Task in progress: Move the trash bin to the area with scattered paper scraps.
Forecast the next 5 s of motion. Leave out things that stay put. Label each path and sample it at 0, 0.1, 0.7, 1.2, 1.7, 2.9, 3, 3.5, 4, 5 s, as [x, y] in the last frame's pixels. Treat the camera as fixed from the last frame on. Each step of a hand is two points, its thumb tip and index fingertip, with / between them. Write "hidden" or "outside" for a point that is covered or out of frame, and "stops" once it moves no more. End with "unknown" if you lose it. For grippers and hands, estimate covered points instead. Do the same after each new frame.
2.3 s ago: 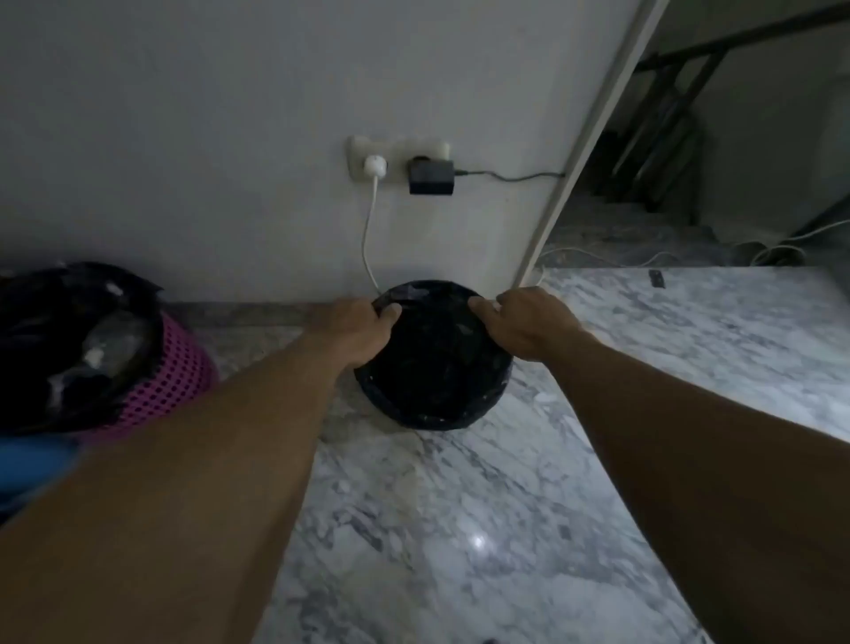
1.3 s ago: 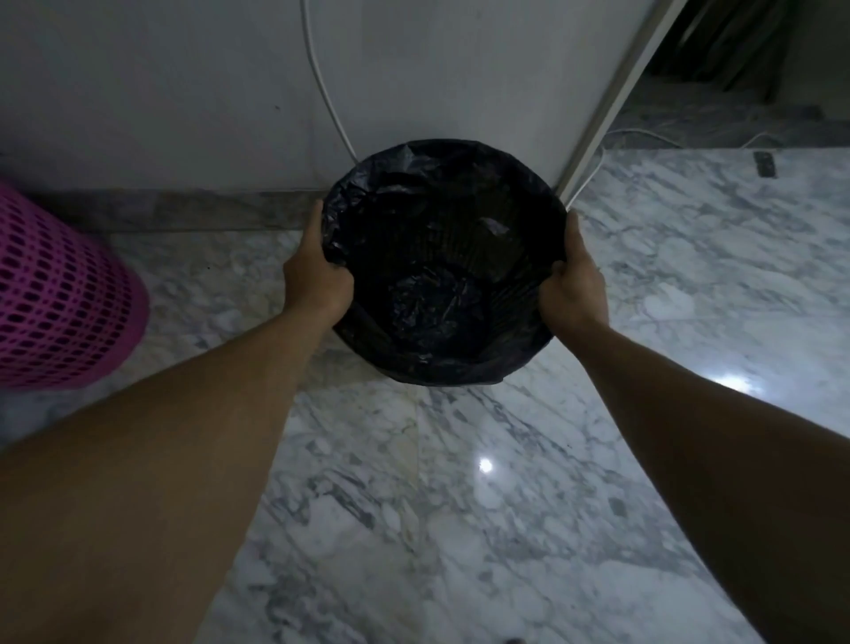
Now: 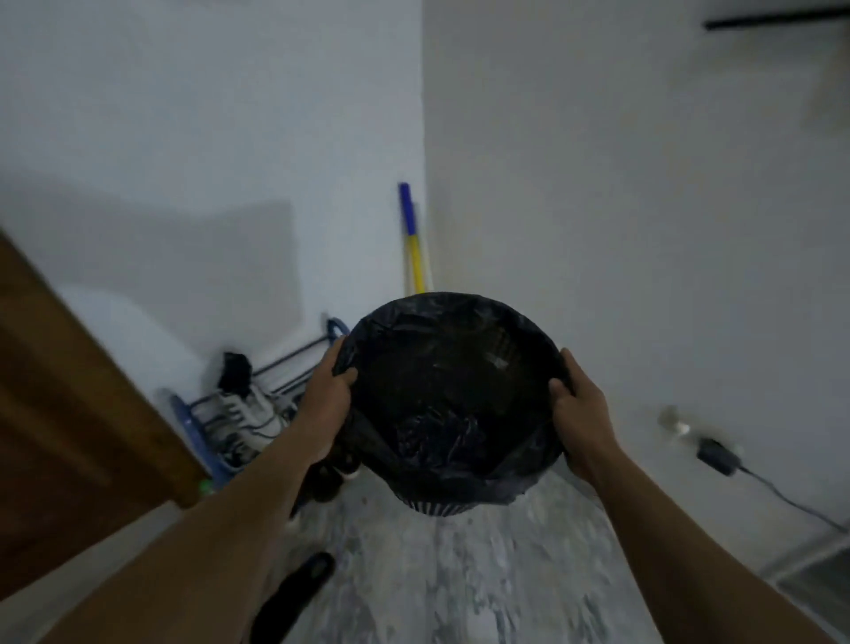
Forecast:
black trash bin with liner: [452, 401] [408, 382] outside hidden hidden hidden hidden hidden hidden hidden
left hand: [353, 371]/[350, 336] [298, 360]/[287, 319] unknown
right hand: [556, 379]/[564, 351] [514, 350]/[521, 320] outside unknown

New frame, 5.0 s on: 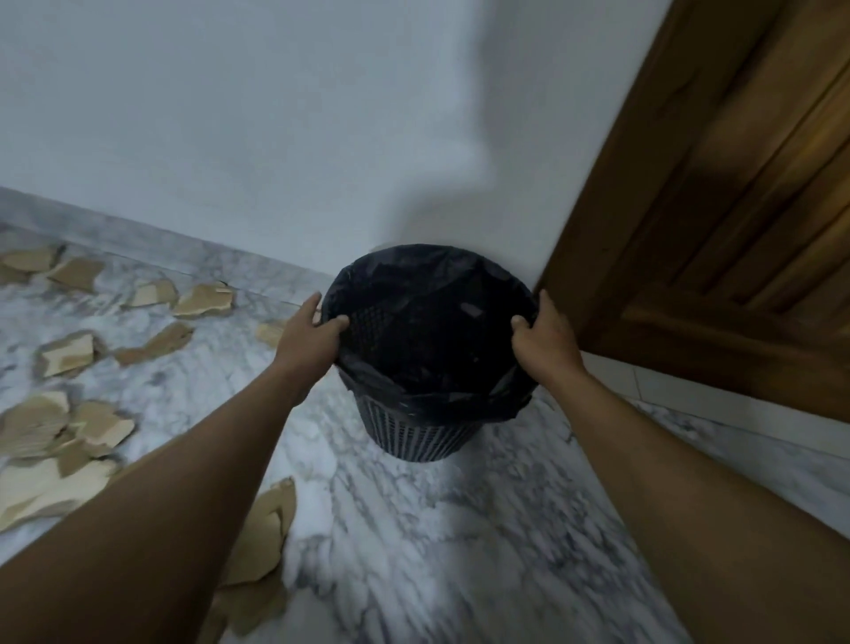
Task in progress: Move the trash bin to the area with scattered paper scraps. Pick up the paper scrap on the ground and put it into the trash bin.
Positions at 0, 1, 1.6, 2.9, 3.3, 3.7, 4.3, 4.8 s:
black trash bin with liner: [428, 352] [424, 370] stops
bunch of torn cardboard scraps: [246, 538] [246, 538] [18, 571] outside outside outside [42, 632] [324, 334]
left hand: [343, 312]/[324, 291] [67, 491]/outside [62, 531]/[55, 496] [53, 618]/outside outside outside [1, 602]/outside [277, 303]/[220, 268]
right hand: [515, 309]/[540, 287] [125, 603]/[205, 495] [105, 545]/[152, 457] [158, 556]/[222, 486] [86, 630]/[159, 513] outside/[120, 566] [73, 569]/[102, 494] [319, 282]/[342, 240]

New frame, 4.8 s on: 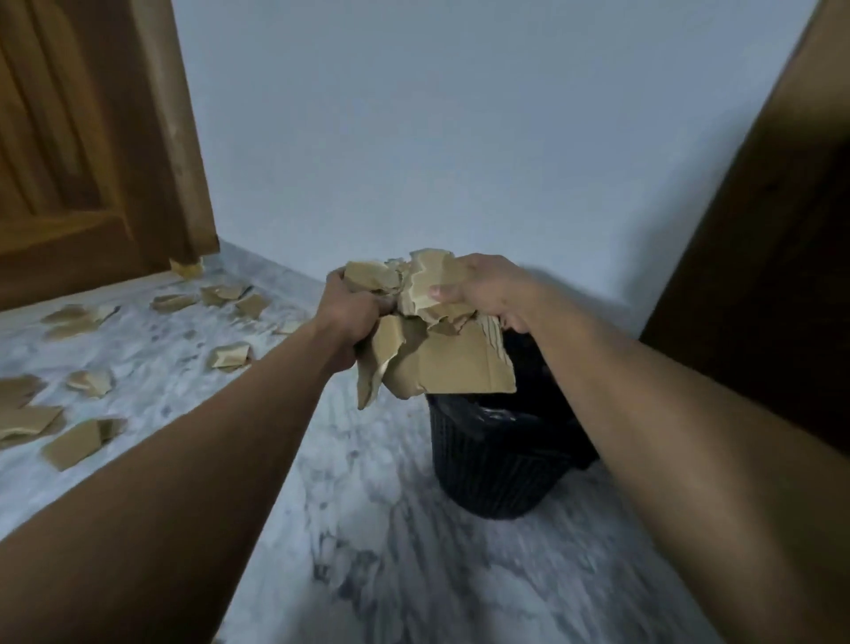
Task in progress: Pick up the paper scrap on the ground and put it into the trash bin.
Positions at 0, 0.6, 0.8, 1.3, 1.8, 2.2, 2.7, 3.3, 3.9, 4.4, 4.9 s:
bunch of torn cardboard scraps: [428, 325] [520, 395] [520, 395] hidden hidden hidden hidden hidden hidden hidden hidden
bunch of torn cardboard scraps: outside outside outside outside outside [33, 618] [88, 638] outside outside outside outside
left hand: [398, 304]/[366, 276] [472, 316]/[471, 296] [411, 322]/[413, 301] [55, 613]/[47, 579] outside outside outside outside outside outside outside
right hand: [432, 289]/[453, 271] [553, 310]/[550, 309] [505, 299]/[509, 284] [226, 469]/[248, 426] outside/[106, 567] [84, 532]/[128, 472] [0, 581]/[11, 546] outside/[11, 587] [212, 611]/[274, 561] [81, 640]/[134, 567] outside/[121, 588]

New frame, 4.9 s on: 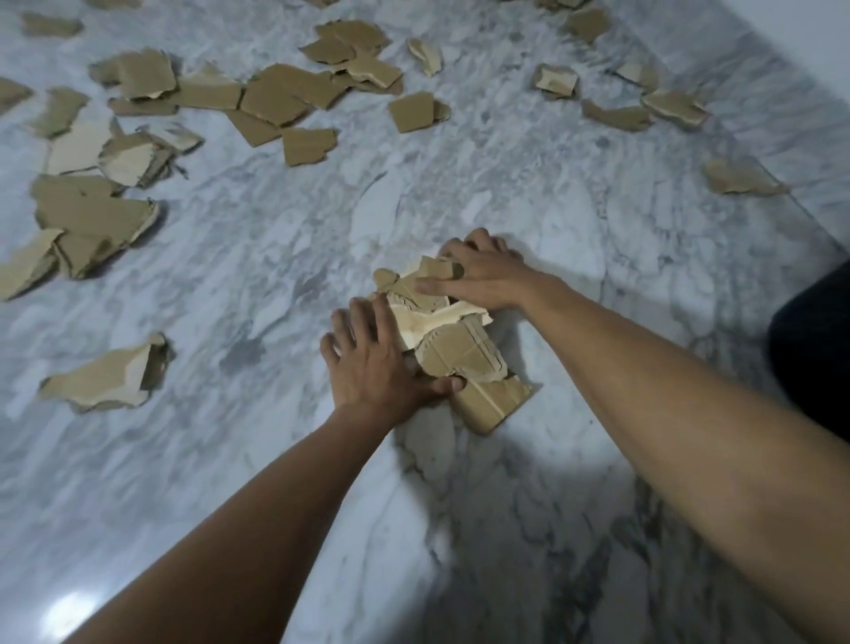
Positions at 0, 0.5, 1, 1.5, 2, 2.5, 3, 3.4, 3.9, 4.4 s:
bunch of torn cardboard scraps: [445, 332] [436, 338] [432, 346] [480, 338] outside outside hidden hidden hidden hidden
bunch of torn cardboard scraps: [86, 223] [86, 223] [86, 223] [86, 223] [86, 223] [86, 223] [86, 223] [86, 223] [86, 223] [146, 243]
left hand: [465, 380]/[373, 292] [431, 361]/[361, 300] [432, 378]/[410, 320] [456, 368]/[453, 304] [722, 177]/[748, 67] outside outside [293, 311]/[260, 273] [129, 299]/[59, 266] [193, 282]/[160, 233]
right hand: [413, 280]/[440, 258] [437, 303]/[477, 276] [424, 315]/[463, 309] [462, 299]/[497, 293] outside outside outside [412, 378]/[455, 296] [298, 354]/[331, 315] [208, 236]/[235, 185]

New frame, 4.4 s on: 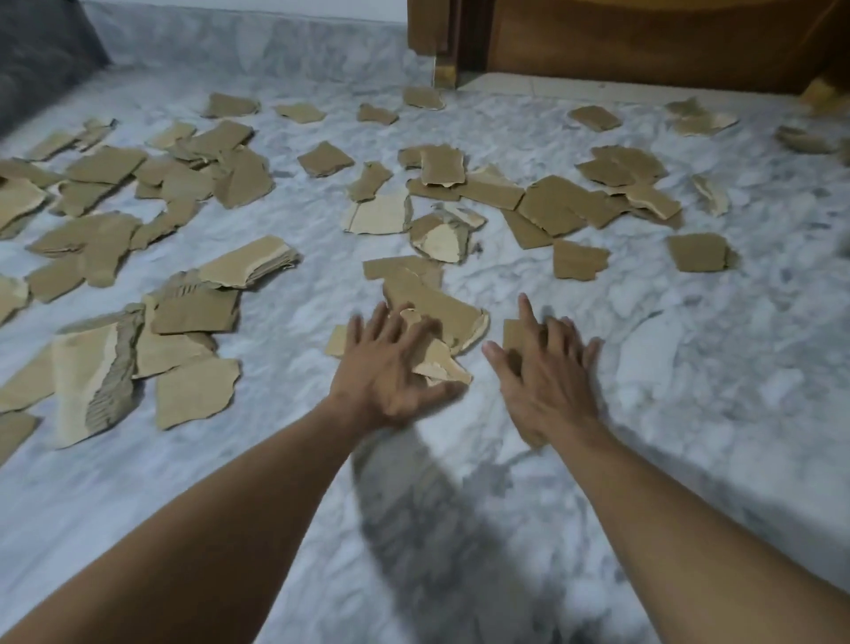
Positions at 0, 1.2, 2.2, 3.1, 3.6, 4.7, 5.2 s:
bunch of torn cardboard scraps: [425, 325] [459, 361] [569, 509] [582, 518] [575, 505] [618, 573] [624, 586]
left hand: [461, 381]/[438, 318] [460, 325]/[451, 311] [616, 606]/[503, 456] [639, 590]/[533, 446] [632, 577]/[526, 431] outside/[548, 514] outside/[552, 518]
right hand: [491, 341]/[524, 293] [483, 352]/[505, 295] [590, 480]/[607, 414] [564, 463]/[642, 420] [540, 443]/[535, 346] [577, 499]/[626, 467] [585, 549]/[603, 501]

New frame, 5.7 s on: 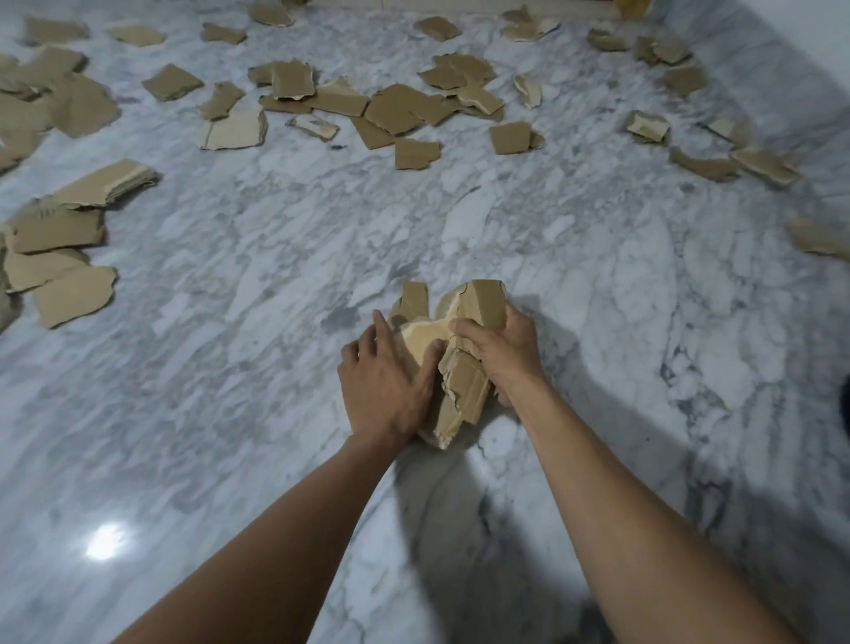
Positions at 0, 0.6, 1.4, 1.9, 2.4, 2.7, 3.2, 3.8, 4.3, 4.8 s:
bunch of torn cardboard scraps: [449, 356] [507, 365] [532, 384] [541, 399] [744, 246] outside outside outside hidden hidden
left hand: [438, 341]/[374, 313] [497, 395]/[445, 310] [462, 412]/[448, 377] [481, 433]/[473, 423] [721, 259]/[700, 231] outside outside outside outside/[837, 62] [743, 101]/[709, 78]
right hand: [453, 326]/[466, 312] [526, 327]/[547, 318] [570, 353]/[599, 356] [578, 377]/[603, 380] [814, 220]/outside outside outside outside outside [835, 167]/outside

